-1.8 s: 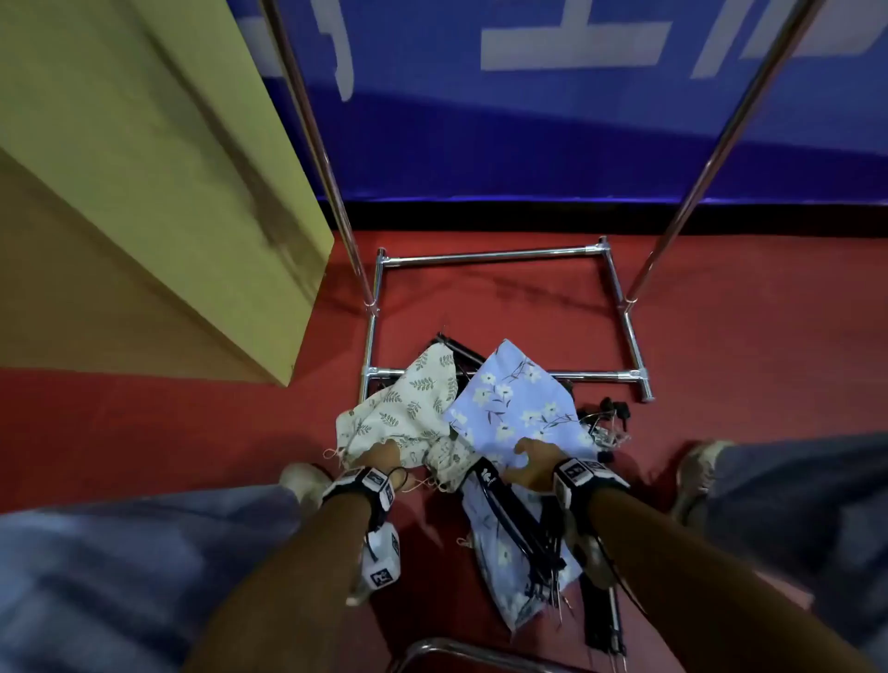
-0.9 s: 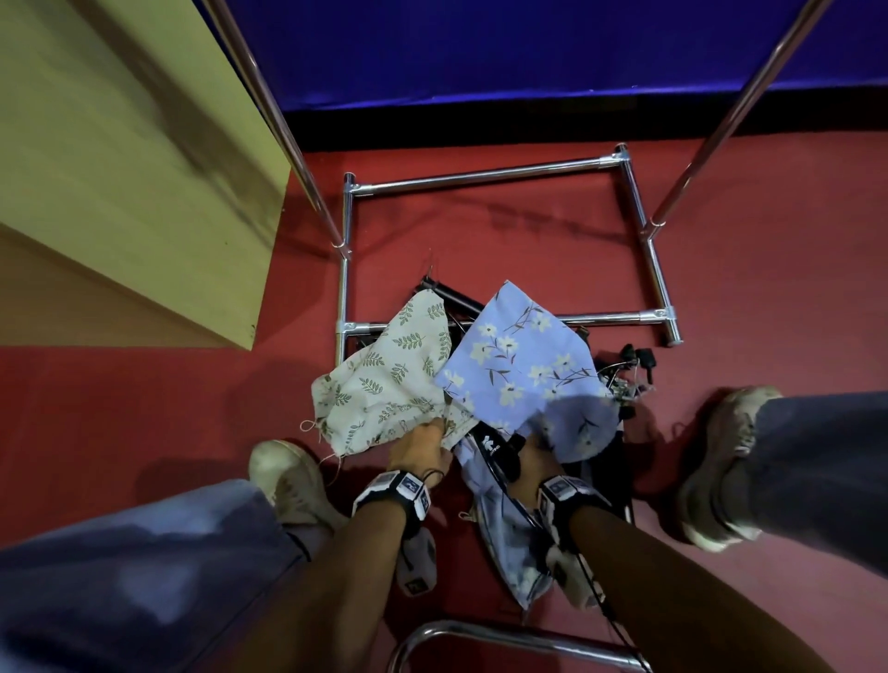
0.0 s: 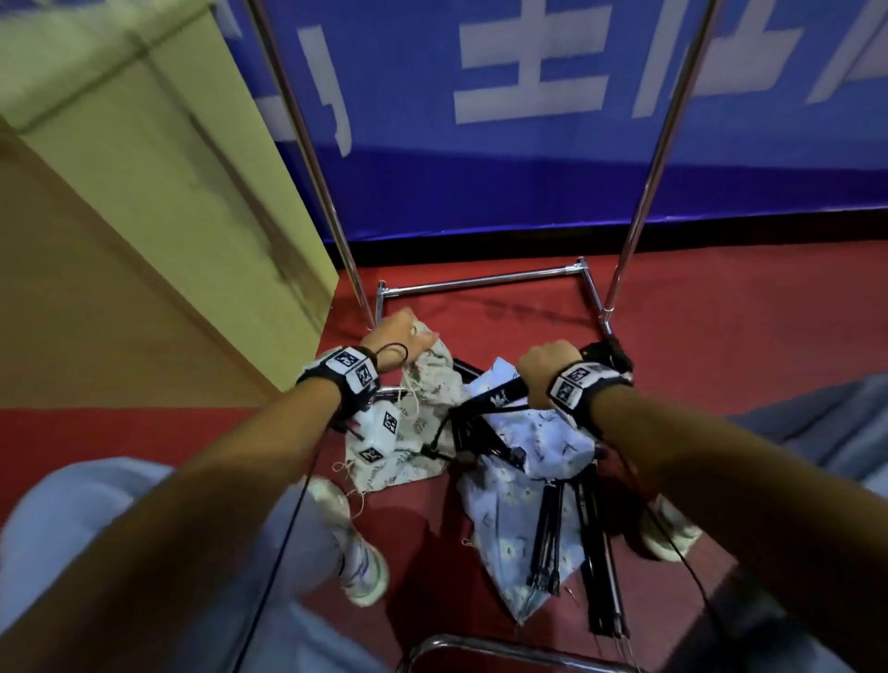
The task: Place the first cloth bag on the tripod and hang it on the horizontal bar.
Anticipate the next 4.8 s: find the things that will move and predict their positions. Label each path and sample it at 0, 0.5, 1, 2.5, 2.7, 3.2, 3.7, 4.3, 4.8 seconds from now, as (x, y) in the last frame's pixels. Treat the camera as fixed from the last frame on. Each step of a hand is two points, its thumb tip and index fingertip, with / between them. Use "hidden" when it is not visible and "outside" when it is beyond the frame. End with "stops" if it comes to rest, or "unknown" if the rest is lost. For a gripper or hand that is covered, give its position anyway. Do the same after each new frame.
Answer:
cream cartoon-print drawstring bag: (434, 375) (426, 330) (381, 306) hidden (486, 429) (489, 427) (492, 423) (499, 403) (493, 392)
black T-handle pump (tripod): (511, 393) (526, 378) (536, 400) (564, 428) stops
left hand: (442, 333)/(416, 340) (379, 284)/(387, 307) (360, 271)/(356, 266) unknown
right hand: (532, 390)/(532, 379) (561, 392)/(566, 387) (563, 414)/(564, 409) (580, 575)/(584, 567) (566, 569)/(573, 552) unknown

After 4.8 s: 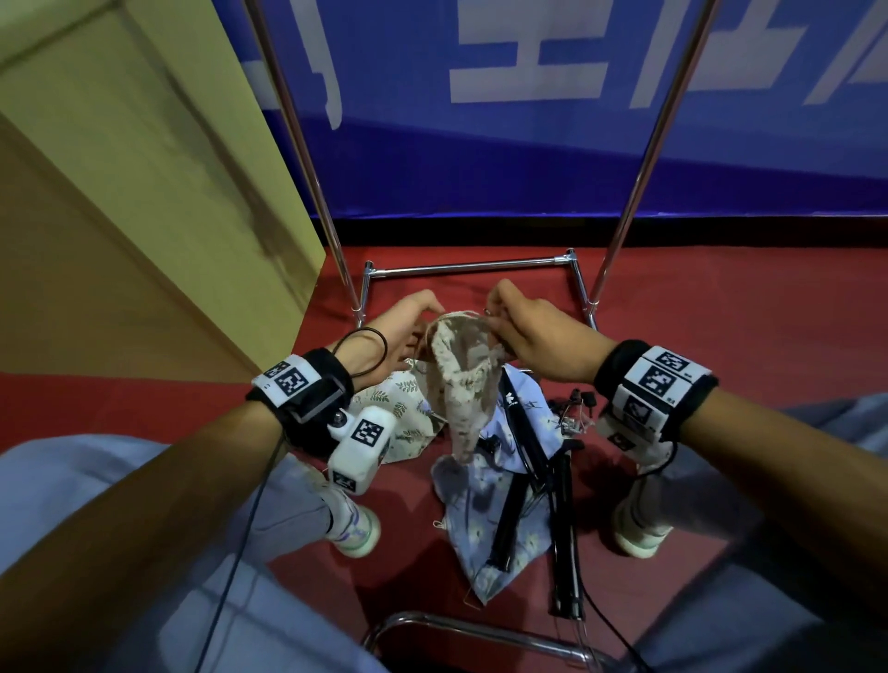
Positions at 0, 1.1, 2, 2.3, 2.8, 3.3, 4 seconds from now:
cream cartoon-print drawstring bag: (463, 382) (477, 376) (488, 393) (494, 398) (479, 382) (433, 374) (442, 377)
black T-handle pump (tripod): (523, 430) (523, 430) (523, 430) (523, 430) (523, 430) (518, 411) (509, 409)
left hand: (444, 313)/(444, 331) (421, 351)/(408, 345) (424, 295)/(386, 278) (452, 382)/(428, 390) (443, 358)/(416, 359) (422, 301)/(394, 326) (423, 309)/(396, 337)
right hand: (491, 321)/(498, 316) (505, 348)/(481, 347) (503, 356)/(484, 351) (500, 350)/(483, 341) (524, 323)/(511, 318) (509, 437)/(529, 434) (516, 453)/(522, 448)

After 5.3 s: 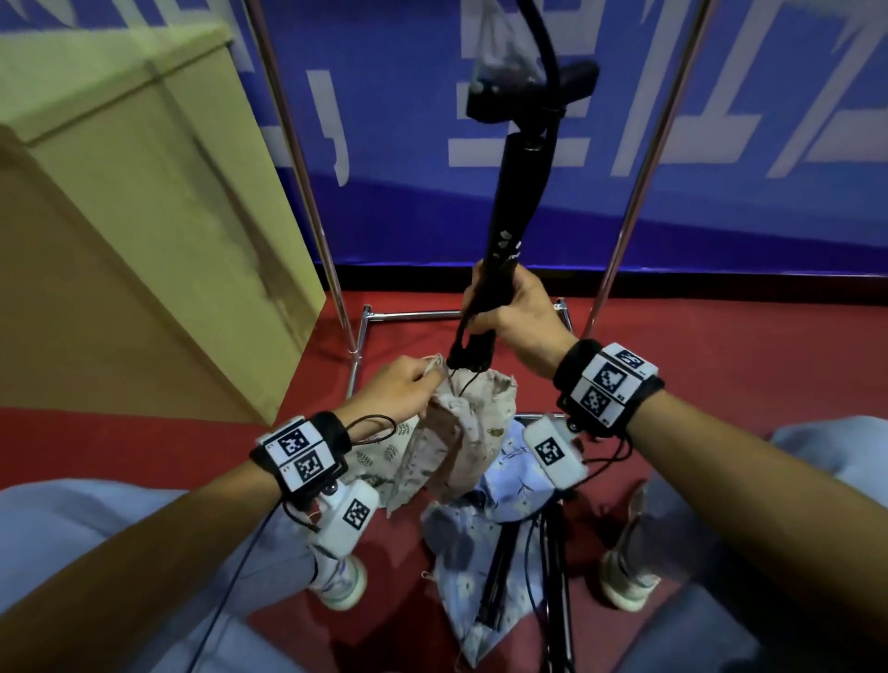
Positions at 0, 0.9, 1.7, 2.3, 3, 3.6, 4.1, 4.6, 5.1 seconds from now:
cream cartoon-print drawstring bag: (468, 430) (451, 418) (459, 388) (452, 410) (464, 414) (490, 423) (483, 427) (431, 435) (427, 423)
black T-handle pump (tripod): (511, 222) (465, 359) (485, 344) (454, 372) (483, 371) (497, 355) (483, 357) (424, 367) (411, 346)
left hand: (444, 364)/(425, 397) (427, 349)/(437, 342) (441, 346)/(430, 363) (422, 328)/(438, 339) (414, 331)/(421, 339) (404, 301)/(404, 316) (468, 354)/(455, 325) (446, 310)/(426, 336) (421, 290)/(405, 322)
right hand: (474, 333)/(478, 289) (444, 344)/(454, 337) (477, 328)/(473, 328) (452, 344)/(437, 346) (462, 361)/(462, 340) (485, 352)/(489, 353) (474, 363)/(464, 346) (459, 363)/(491, 326) (461, 359)/(478, 378)

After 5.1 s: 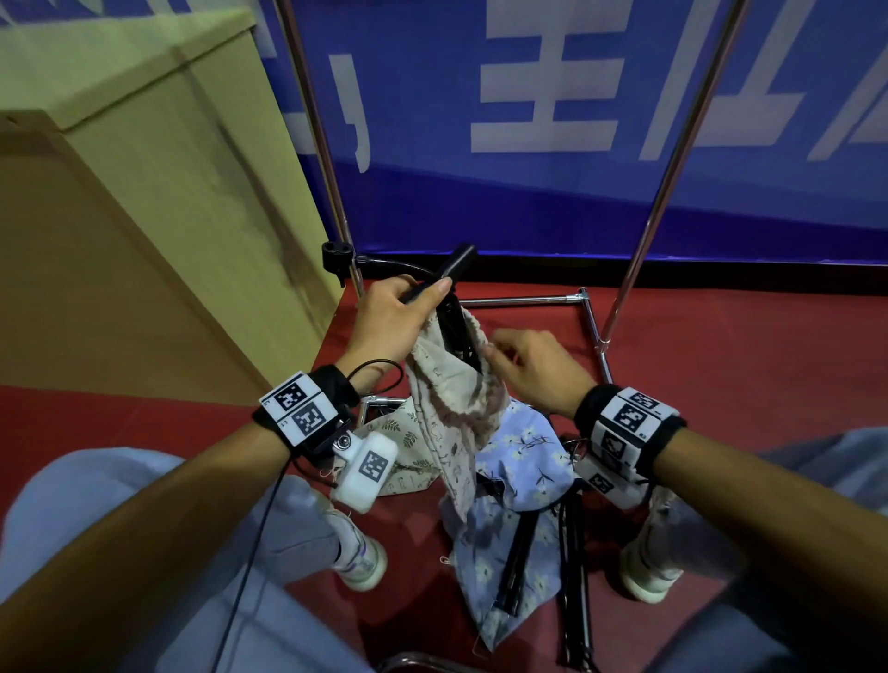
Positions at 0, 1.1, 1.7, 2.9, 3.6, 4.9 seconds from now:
cream cartoon-print drawstring bag: (452, 409) (447, 408) (442, 407) (450, 400) (443, 402) (511, 366)
black T-handle pump (tripod): (454, 326) (439, 324) (442, 329) (438, 320) (436, 322) (484, 305)
left hand: (448, 275)/(431, 308) (434, 272)/(420, 306) (444, 284)/(430, 309) (431, 274)/(417, 310) (434, 276)/(425, 301) (381, 242)/(387, 247)
right hand: (486, 346)/(503, 365) (520, 343)/(516, 339) (494, 352)/(507, 376) (513, 334)/(512, 337) (497, 343)/(506, 341) (583, 226)/(581, 241)

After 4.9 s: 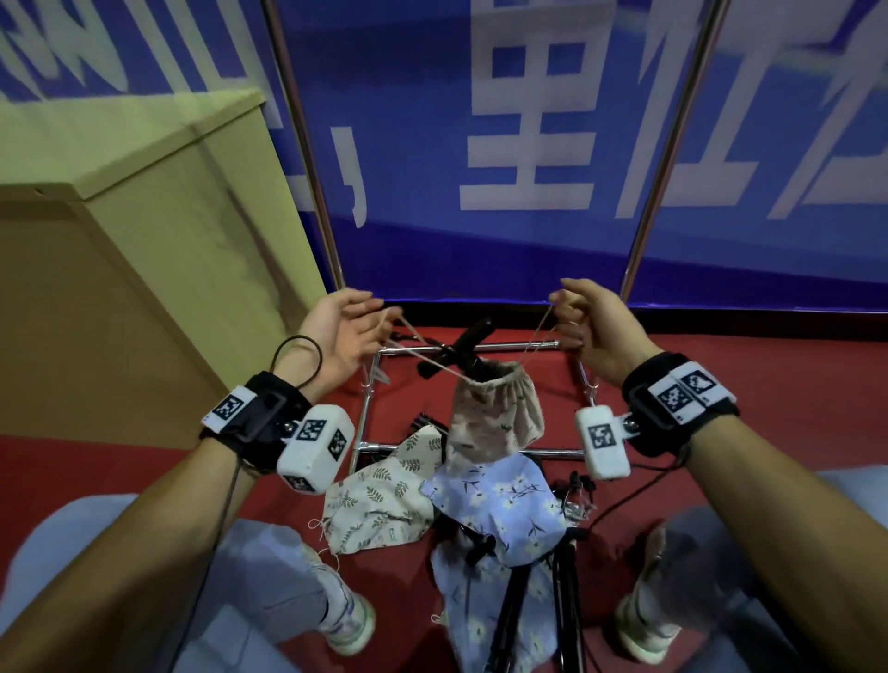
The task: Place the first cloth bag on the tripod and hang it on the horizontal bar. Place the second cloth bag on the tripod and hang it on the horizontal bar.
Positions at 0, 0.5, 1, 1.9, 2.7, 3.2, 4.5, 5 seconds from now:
cream cartoon-print drawstring bag: (495, 416) (454, 447) (482, 438) (467, 424) (362, 164) (395, 215) (392, 223) (392, 223)
black T-handle pump (tripod): (469, 358) (431, 356) (439, 357) (411, 350) (268, 30) (302, 97) hidden hidden
left hand: (373, 300)/(378, 305) (459, 286)/(455, 246) (465, 295)/(459, 274) (464, 267)/(454, 280) outside outside (386, 528)/(380, 508) (364, 499)/(360, 494)
right hand: (559, 285)/(557, 300) (460, 308)/(453, 301) (454, 305)/(454, 308) (487, 276)/(484, 287) outside outside (393, 402)/(392, 396) (409, 409)/(406, 411)

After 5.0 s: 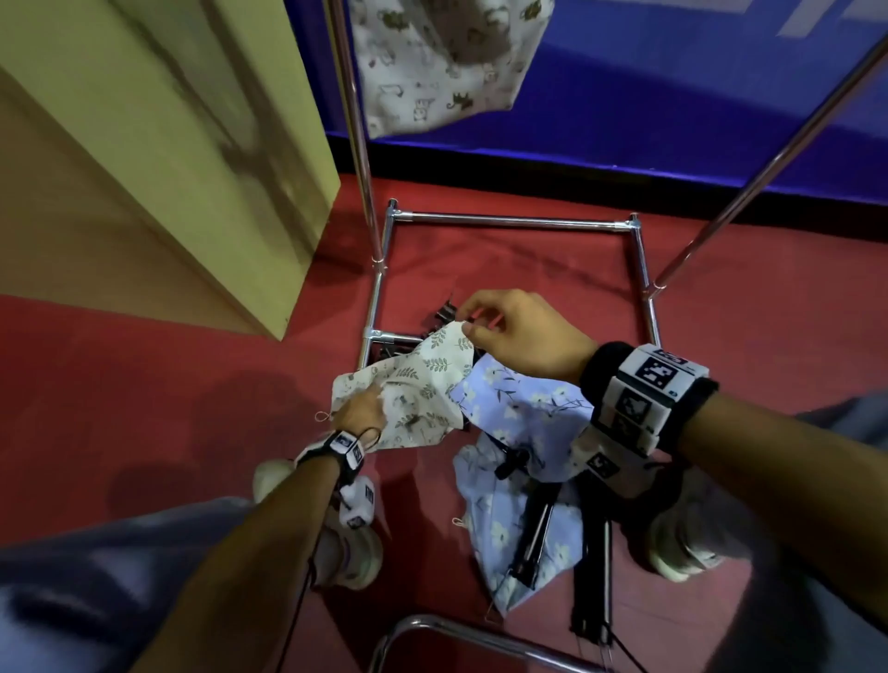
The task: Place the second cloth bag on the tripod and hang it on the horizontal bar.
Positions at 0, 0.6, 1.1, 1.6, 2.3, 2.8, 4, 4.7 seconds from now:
cream leaf-print drawstring bag: (412, 391) (484, 272) (497, 396) (668, 403) (687, 463) (675, 386) (536, 326) (478, 291)
blue floral cloth bag: (524, 413) (524, 413) (524, 413) (524, 413) (524, 413) (524, 413) (617, 348) (667, 410)
left hand: (382, 402)/(377, 394) (482, 240)/(489, 237) (458, 297)/(441, 294) (693, 322)/(651, 346) (699, 453)/(653, 412) (686, 298)/(633, 313) (565, 230)/(552, 255) (455, 197)/(447, 218)
right hand: (468, 325)/(461, 326) (475, 322)/(465, 321) (569, 322)/(602, 337) (742, 351)/(772, 373) (783, 388)/(779, 383) (831, 394)/(797, 321) (700, 334)/(684, 336) (576, 455)/(591, 431)

